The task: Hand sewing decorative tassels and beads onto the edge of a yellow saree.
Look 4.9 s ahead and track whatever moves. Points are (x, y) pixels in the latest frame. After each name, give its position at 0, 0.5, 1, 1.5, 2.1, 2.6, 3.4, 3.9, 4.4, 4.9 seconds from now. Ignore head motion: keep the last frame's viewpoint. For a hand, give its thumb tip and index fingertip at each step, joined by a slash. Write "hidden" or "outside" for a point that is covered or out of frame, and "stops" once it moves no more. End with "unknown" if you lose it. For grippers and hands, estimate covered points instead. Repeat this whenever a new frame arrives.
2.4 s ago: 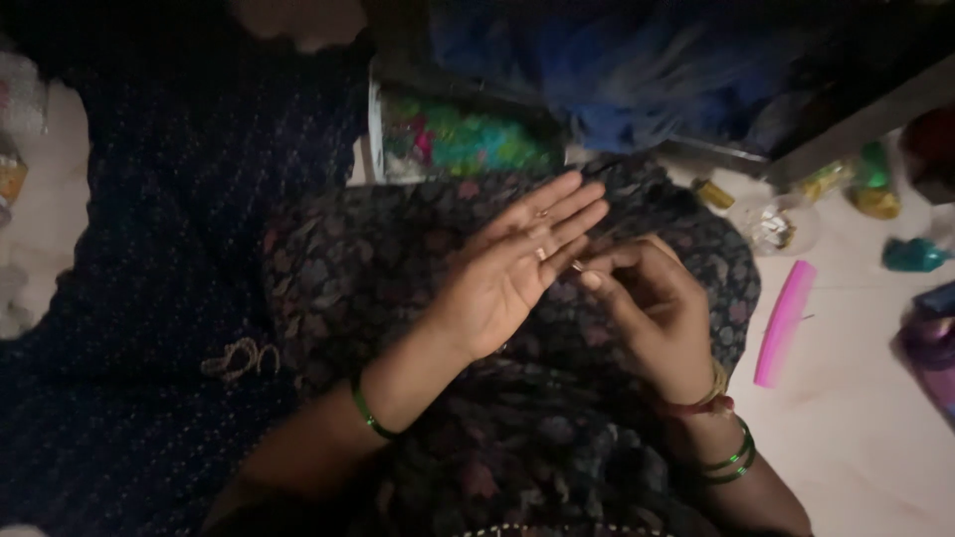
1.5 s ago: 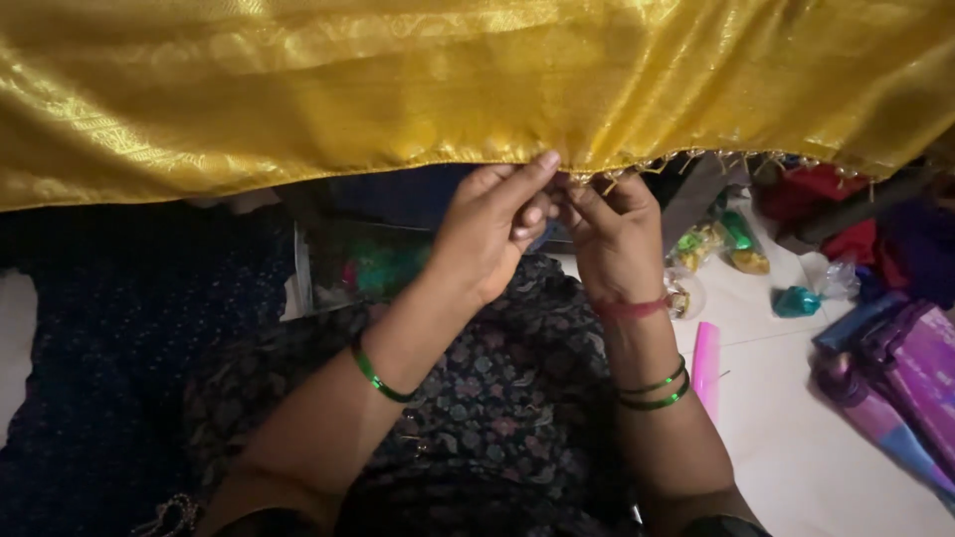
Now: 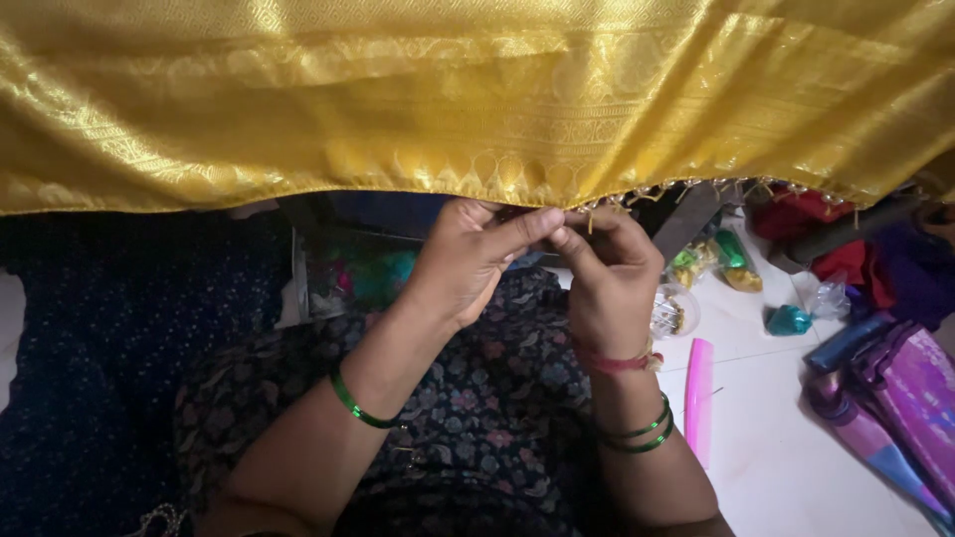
yellow saree: (477, 98) (492, 70) (497, 55) (487, 61) (462, 102) (441, 126) stops
needle with gold thread: (567, 221) (570, 219) (555, 196) (586, 199) (601, 204) (563, 260) (602, 272) (582, 289) (551, 236) (550, 247)
left hand: (547, 216)/(554, 199) (548, 216)/(555, 206) (550, 200)/(548, 179) (542, 217)/(562, 214) (546, 220)/(554, 214) (549, 248)/(557, 247) (540, 200)/(549, 201) (535, 208)/(535, 200) (531, 249)/(523, 251) (535, 258)/(537, 248)
right hand: (559, 231)/(566, 219) (566, 230)/(572, 222) (567, 204)/(571, 190) (594, 201)/(601, 193) (620, 203)/(623, 201) (580, 280)/(577, 276) (639, 345)/(638, 344) (603, 304)/(601, 289) (576, 236)/(564, 229) (569, 248)/(563, 243)

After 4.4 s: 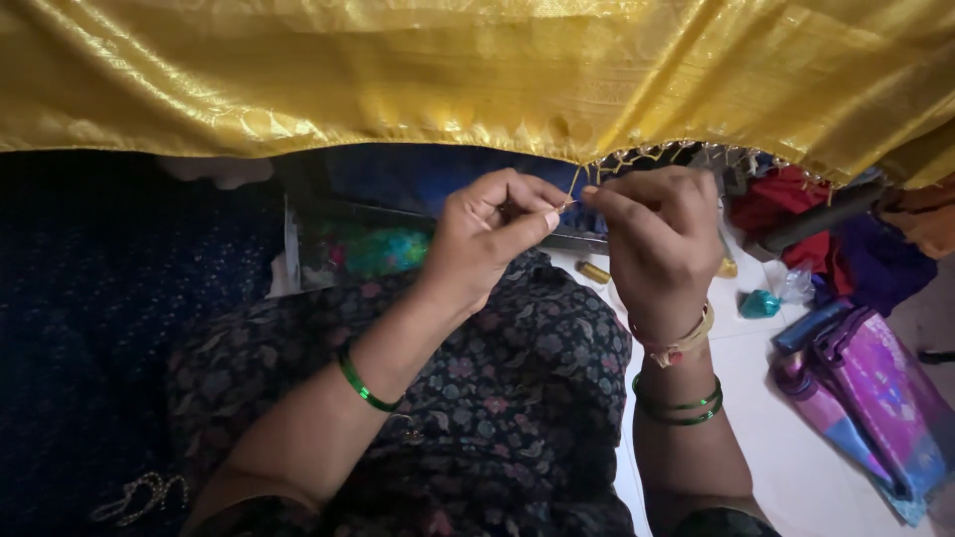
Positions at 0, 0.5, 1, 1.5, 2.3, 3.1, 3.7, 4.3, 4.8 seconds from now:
needle with gold thread: (575, 201) (573, 213) (566, 235) (618, 306) (590, 234) (576, 267) (617, 233) (559, 192) (563, 181)
left hand: (551, 217)/(544, 218) (556, 225)/(558, 216) (546, 237)/(556, 231) (556, 191)/(570, 199) (527, 223)/(545, 168) (544, 264)/(580, 190) (515, 169)/(518, 137) (540, 180)/(548, 177) (544, 177)/(551, 171)
right hand: (600, 202)/(592, 192) (593, 214)/(591, 207) (570, 264)/(560, 256) (633, 342)/(629, 334) (573, 269)/(563, 251) (566, 285)/(575, 276) (641, 219)/(645, 198) (562, 193)/(564, 178) (565, 183)/(589, 174)

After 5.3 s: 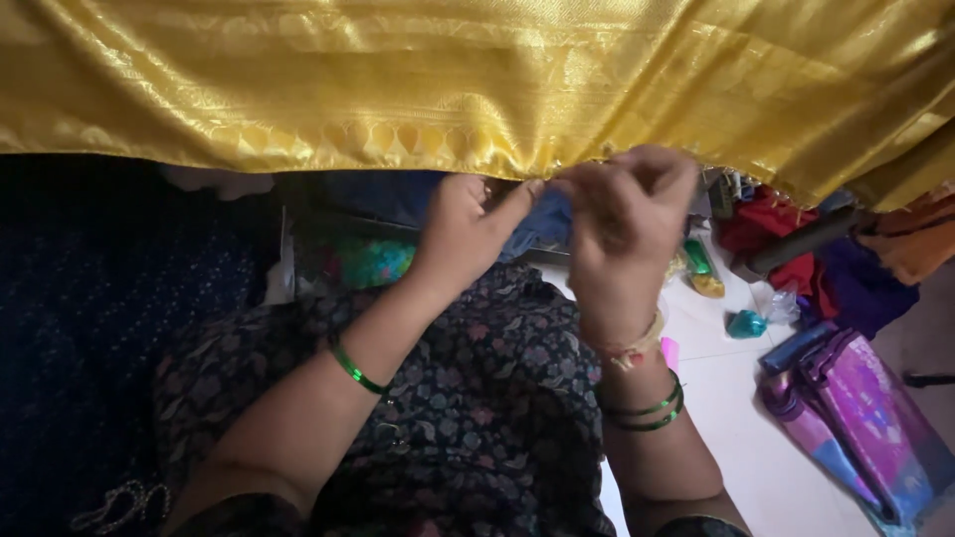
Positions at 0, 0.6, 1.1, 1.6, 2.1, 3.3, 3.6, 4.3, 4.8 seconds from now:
yellow saree: (477, 87) (474, 78) (480, 81) (471, 86) (488, 85) (464, 85) (459, 85) (484, 74) (500, 87)
needle with gold thread: (549, 180) (742, 228) (711, 229) (707, 233) (635, 184) (557, 187) (555, 188) (535, 254) (574, 306)
left hand: (537, 187)/(536, 177) (533, 176)/(540, 168) (544, 196)/(551, 187) (546, 193)/(537, 165) (565, 199)/(556, 185) (549, 210)/(555, 182) (530, 211)/(553, 180) (539, 195)/(548, 181) (537, 206)/(549, 202)
right hand: (572, 183)/(576, 176) outside (920, 318)/(910, 314) (905, 303)/(890, 307) (673, 196)/(655, 180) (586, 211)/(557, 181) (587, 221)/(558, 185) (538, 270)/(536, 264) (614, 406)/(613, 399)

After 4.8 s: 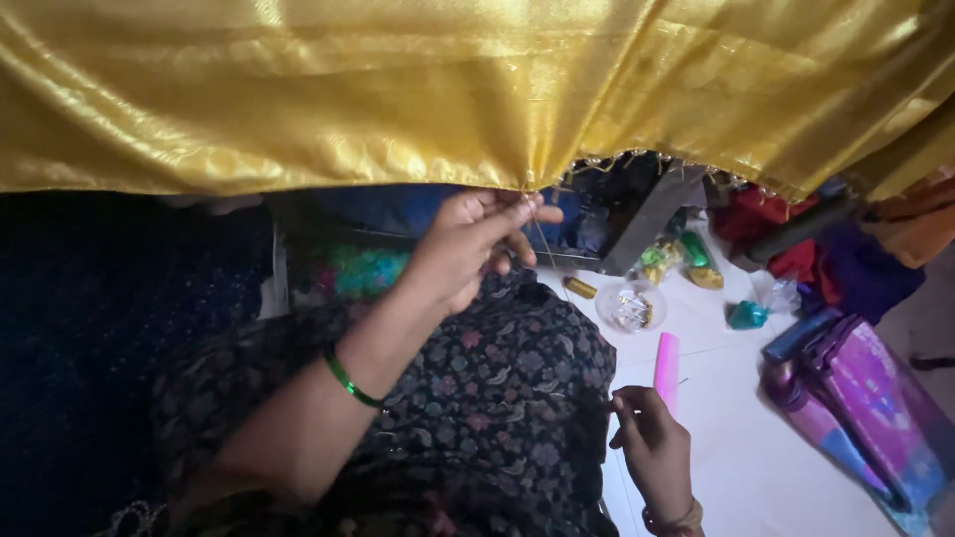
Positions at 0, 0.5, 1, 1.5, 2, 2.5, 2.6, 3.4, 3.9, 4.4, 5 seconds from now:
yellow saree: (477, 92) (465, 99) (463, 108) (444, 108) (440, 109) (467, 126) (468, 127) (472, 130) (470, 128) (468, 133) (443, 125)
needle with gold thread: (570, 306) (524, 251) (535, 285) (525, 223) (518, 229) (544, 250) (544, 252) (553, 255) (538, 247) (549, 260) (518, 234)
left hand: (527, 208)/(539, 203) (524, 248)/(528, 256) (527, 249)/(536, 221) (522, 237)/(517, 229) (510, 237)/(503, 221) (536, 263)/(534, 254) (538, 264)/(535, 257) (536, 261)/(536, 256) (520, 245)/(527, 239) (521, 266)/(541, 241) (511, 244)/(507, 236)
right hand: (616, 405)/(615, 398) (548, 248)/(528, 233) (558, 255)/(553, 245) (533, 233)/(526, 198) (544, 235)/(533, 212) (553, 258)/(555, 244) (551, 256)/(562, 246) (573, 243)/(560, 247) (551, 257)/(549, 254) (553, 271)/(565, 263) (524, 239)/(519, 210)

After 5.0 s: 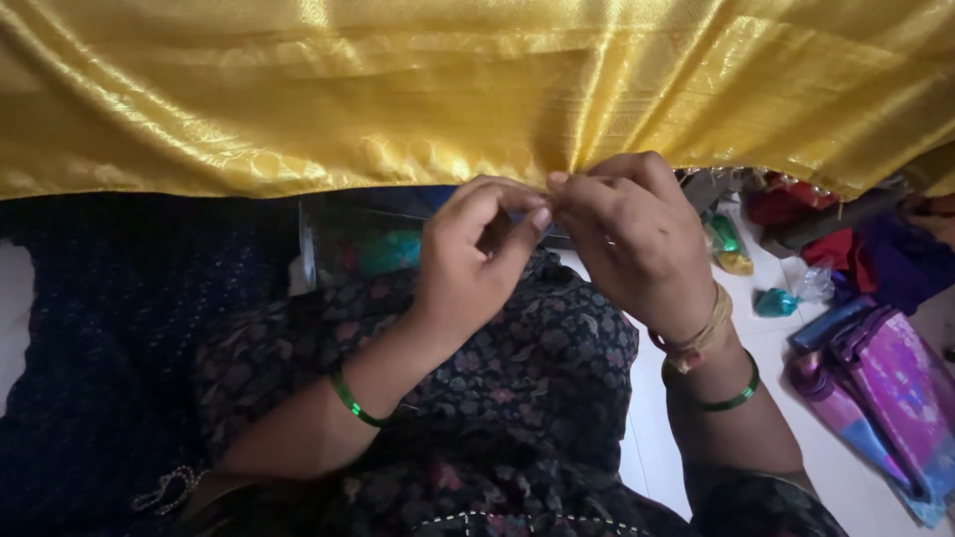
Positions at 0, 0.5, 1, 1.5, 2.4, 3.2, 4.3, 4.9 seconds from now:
yellow saree: (477, 91) (462, 84) (503, 98) (514, 94) (517, 92) (510, 94) (529, 74) (536, 123)
needle with gold thread: (552, 204) (554, 202) (573, 224) (580, 219) (574, 216) (571, 226) hidden (559, 209)
left hand: (544, 215)/(540, 207) (541, 217)/(532, 204) (562, 237)/(562, 230) (548, 216)/(545, 220) (567, 240)/(566, 228) (560, 227)/(556, 221) (531, 135)/(580, 150) (553, 134)/(566, 139)
right hand: (558, 209)/(556, 176) (583, 207)/(570, 181) (589, 226)/(590, 224) (610, 224)/(609, 219) (585, 227)/(600, 196) (582, 226)/(582, 222) (772, 143)/(729, 139) (851, 232)/(840, 226)

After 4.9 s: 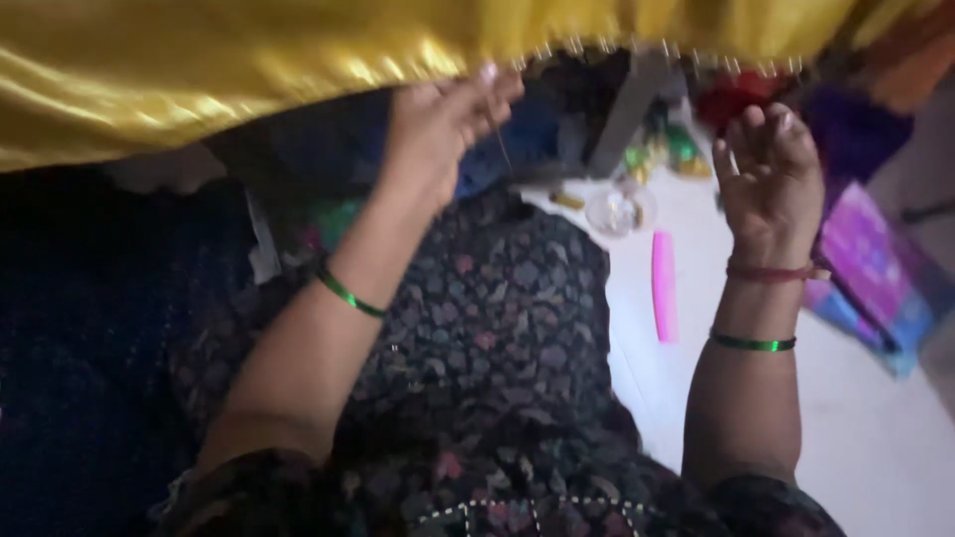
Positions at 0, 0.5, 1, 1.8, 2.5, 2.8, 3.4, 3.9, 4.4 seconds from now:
yellow saree: (448, 39) hidden hidden (161, 64) (161, 64) (161, 64) (161, 64) (161, 64) hidden
black-handled scissors: hidden (635, 436) (629, 385) (558, 179) (553, 296) (534, 300) (472, 291) stops
needle with gold thread: (503, 146) hidden hidden (473, 59) (444, 120) (428, 176) (399, 277) (427, 292) (423, 289)
left hand: (481, 65)/(498, 69) (386, 86)/(400, 83) (464, 58)/(476, 69) (466, 80)/(465, 81) (441, 103)/(433, 103) (516, 228)/(515, 227) (249, 279)/(239, 277) (414, 376)/(423, 352) (405, 369)/(409, 360)
right hand: (791, 125)/(781, 120) (675, 449)/(677, 446) (630, 431)/(626, 424) (555, 262)/(594, 246) (579, 353)/(580, 323) (536, 329)/(557, 264) (520, 264)/(518, 261) (489, 289)/(486, 279) (488, 292)/(482, 277)

